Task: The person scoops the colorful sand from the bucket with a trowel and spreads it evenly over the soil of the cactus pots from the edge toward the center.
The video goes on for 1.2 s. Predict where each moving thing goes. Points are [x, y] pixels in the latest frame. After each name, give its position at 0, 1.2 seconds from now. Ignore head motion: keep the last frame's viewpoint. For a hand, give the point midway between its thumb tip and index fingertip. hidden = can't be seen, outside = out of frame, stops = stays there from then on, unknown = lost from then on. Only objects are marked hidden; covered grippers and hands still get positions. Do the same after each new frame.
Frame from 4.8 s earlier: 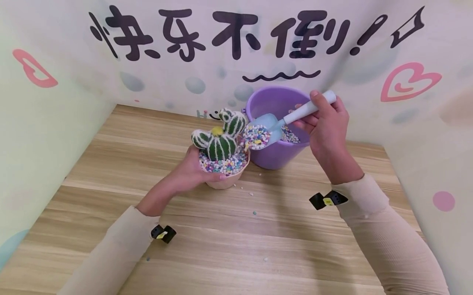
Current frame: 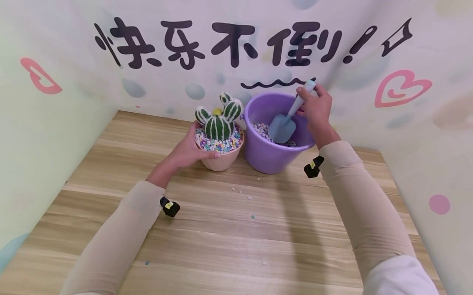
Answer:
right hand: [300, 86] [315, 82]

